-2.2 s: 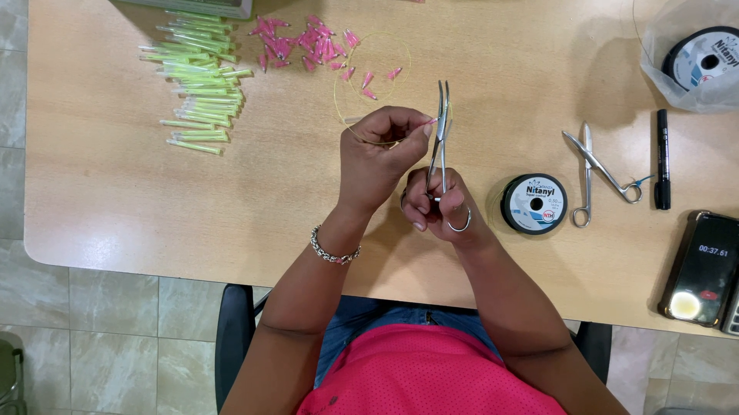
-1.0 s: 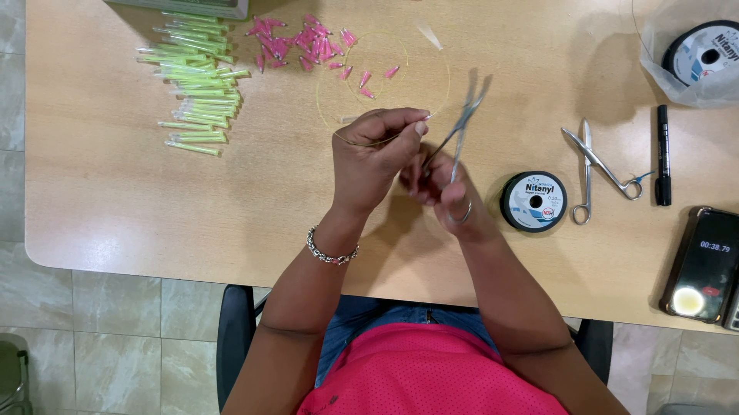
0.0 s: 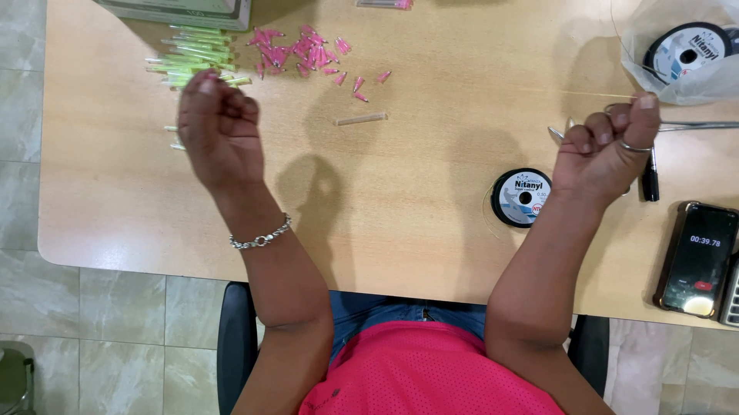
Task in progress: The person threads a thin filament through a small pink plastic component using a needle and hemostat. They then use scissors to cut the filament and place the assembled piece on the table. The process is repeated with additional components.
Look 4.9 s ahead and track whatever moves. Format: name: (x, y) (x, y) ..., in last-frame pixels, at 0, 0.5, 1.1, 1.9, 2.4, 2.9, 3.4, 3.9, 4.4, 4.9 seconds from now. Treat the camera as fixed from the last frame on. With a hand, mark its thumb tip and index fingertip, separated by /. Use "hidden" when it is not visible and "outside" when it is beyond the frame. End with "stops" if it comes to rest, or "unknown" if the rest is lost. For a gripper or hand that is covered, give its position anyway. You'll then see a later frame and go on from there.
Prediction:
curved steel hemostat: (691, 126) (714, 142) (531, 117) (497, 128) (522, 117) (484, 101) (511, 76) (549, 42) (436, 138) (431, 136)
thin yellow filament: (462, 88) (375, 133) (419, 152) (430, 180) (416, 179) (412, 123) (406, 93) (398, 82) (406, 83) (444, 67)
pink plastic needle hub: (211, 75) (64, 156) hidden hidden hidden hidden hidden hidden hidden hidden
thin metal needle: hidden hidden hidden hidden hidden (400, 112) (402, 117) (399, 106) (401, 101) (424, 115)
left hand: (215, 86)/(210, 77) (67, 157)/(65, 153) (361, 98)/(341, 58) (436, 163)/(439, 151) (418, 139)/(420, 129) (402, 124)/(402, 112) (402, 133)/(408, 121) (400, 121)/(405, 108) (406, 113)/(403, 102) (423, 131)/(422, 119)
right hand: (648, 100)/(636, 112) (687, 109)/(670, 122) (479, 161)/(480, 158) (457, 185)/(459, 179) (477, 186)/(481, 158) (431, 121)/(471, 116) (485, 22)/(511, 22) (541, 98)/(507, 105) (449, 201)/(422, 188) (476, 181)/(426, 198)

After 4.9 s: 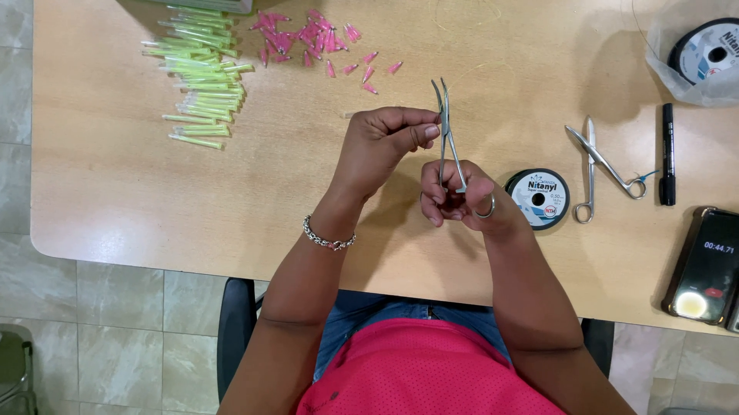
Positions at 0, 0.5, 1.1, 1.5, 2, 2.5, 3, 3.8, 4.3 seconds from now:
thin yellow filament: (464, 63) (458, 67) (463, 70) (459, 60) (451, 48) (445, 49) (433, 45) (433, 45) (426, 51)
right hand: (495, 188)/(439, 200) (489, 188)/(444, 206) (470, 183)/(452, 210) (469, 182)/(457, 213) (491, 176)/(433, 207) (487, 172)/(444, 208) (472, 177)/(455, 209) (488, 166)/(446, 207) (492, 159)/(435, 201)

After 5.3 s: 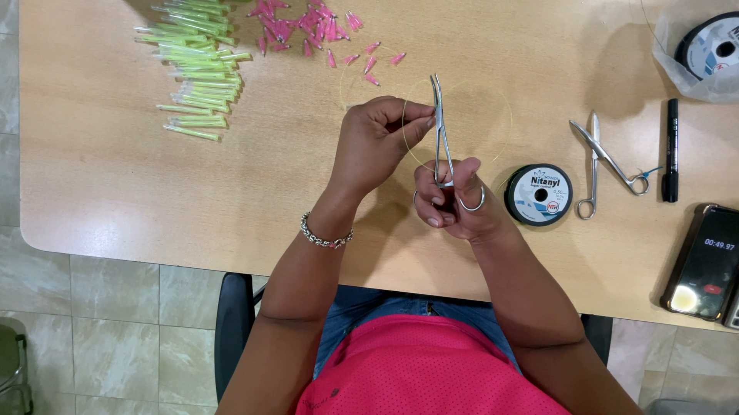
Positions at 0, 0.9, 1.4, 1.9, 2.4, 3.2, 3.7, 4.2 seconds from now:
curved steel hemostat: (441, 131) (455, 135) (430, 160) (454, 138) (442, 140) (447, 149) (444, 149) (438, 146)
thin yellow filament: (427, 115) (395, 78) (434, 90) (418, 63) (450, 69) (461, 127) stops
thin metal needle: hidden (369, 75) (386, 80) (405, 86) (418, 95) (426, 110) (426, 110) (419, 110)
left hand: (433, 120)/(431, 109) (383, 82)/(382, 63) (398, 94)/(400, 86) (398, 97)/(402, 88) (415, 106)/(410, 84) (422, 118)/(422, 107) (423, 119)/(421, 109) (417, 117)/(414, 110)
right hand: (480, 158)/(439, 200) (436, 173)/(444, 198) (438, 215)/(441, 220) (461, 187)/(450, 205) (433, 180)/(443, 203) (441, 201)/(449, 212) (437, 205)/(447, 213) (428, 201)/(441, 207)

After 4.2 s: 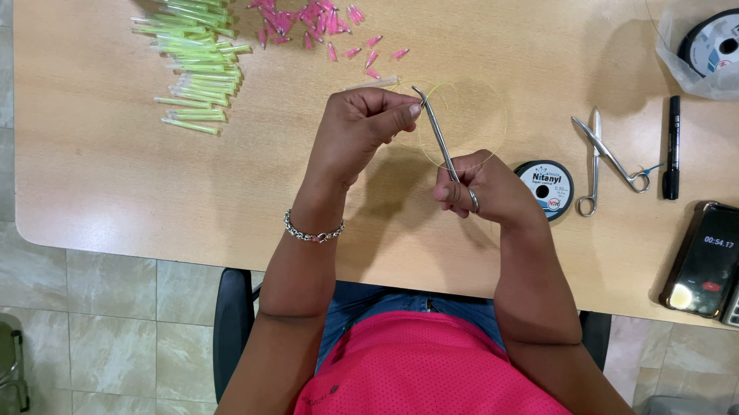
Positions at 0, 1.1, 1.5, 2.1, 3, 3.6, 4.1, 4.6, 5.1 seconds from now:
curved steel hemostat: (440, 141) (447, 190) (444, 145) (450, 154) (450, 154) (450, 154) (450, 154) (450, 154) (443, 155)
thin yellow filament: (462, 119) (416, 99) (417, 97) (434, 90) (459, 89) (459, 84) (484, 81) (509, 77) (534, 74)
thin metal needle: (421, 104) (379, 69) (382, 73) hidden hidden (435, 110) (424, 95) (413, 81) (402, 67)
left hand: (420, 110)/(416, 103) (373, 79)/(381, 70) (378, 78)/(380, 75) (415, 113)/(418, 111) (414, 112)/(420, 115) (430, 117)/(433, 110) (425, 107)/(429, 99) (409, 88)/(413, 83) (403, 83)/(404, 70)
right hand: (429, 195)/(442, 202) (470, 240)/(474, 177) (486, 188)/(467, 115) (445, 109)/(444, 107) (474, 101)/(477, 101) (476, 103)/(475, 96) (520, 35)/(529, 18) unknown

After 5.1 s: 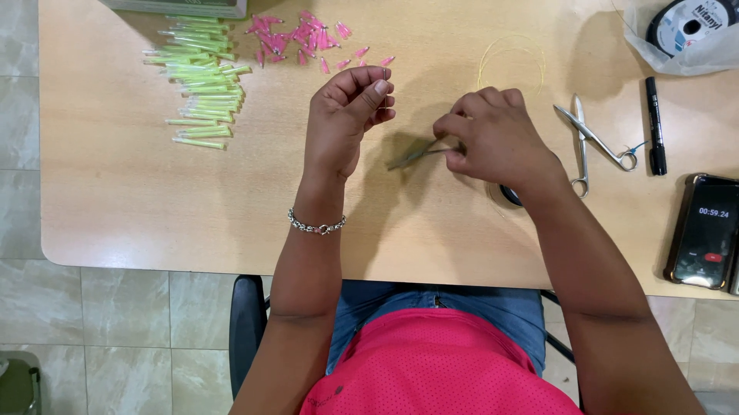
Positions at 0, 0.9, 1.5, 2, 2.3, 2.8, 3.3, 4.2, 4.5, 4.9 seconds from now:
curved steel hemostat: (431, 150) (463, 104) (457, 96) (435, 114) (436, 115) (432, 113) (432, 114) (439, 117) stops
left hand: (386, 87)/(387, 76) (399, 90)/(399, 81) (410, 90)/(408, 82) (420, 106)/(418, 94) (422, 111)/(423, 97) (417, 108)/(425, 95) (417, 109)/(423, 100) stops
right hand: (452, 156)/(439, 133) (458, 135)/(440, 103) (435, 159)/(431, 139) (479, 188)/(423, 183) (486, 189)/(427, 185) (473, 188)/(432, 190) (470, 190)/(432, 193) (478, 194)/(438, 194) (477, 194)/(437, 192) (466, 195)/(436, 193)

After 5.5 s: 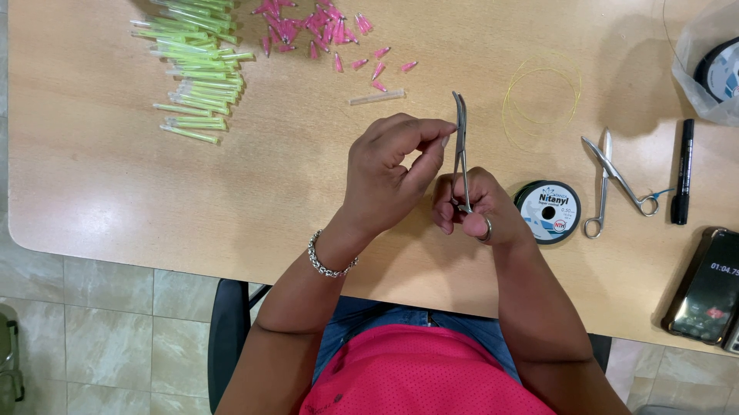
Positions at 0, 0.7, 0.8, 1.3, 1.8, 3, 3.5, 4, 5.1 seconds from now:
curved steel hemostat: (461, 153) (464, 155) (463, 155) (463, 156) (464, 156) (462, 156) (480, 152) (471, 171) (469, 165)
left hand: (443, 136)/(451, 130) (442, 137)/(454, 132) (441, 136)/(454, 132) (441, 139)/(455, 133) (441, 139)/(456, 133) (440, 137)/(453, 131) (445, 136)/(458, 130) (448, 143)/(462, 144) (450, 147)/(462, 139)
right hand: (476, 234)/(445, 220) (476, 232)/(450, 205) (476, 233)/(449, 205) (476, 241)/(452, 218) (469, 239)/(449, 225) (466, 237)/(457, 226) (479, 243)/(445, 208) (472, 265)/(445, 221) (474, 256)/(443, 219)

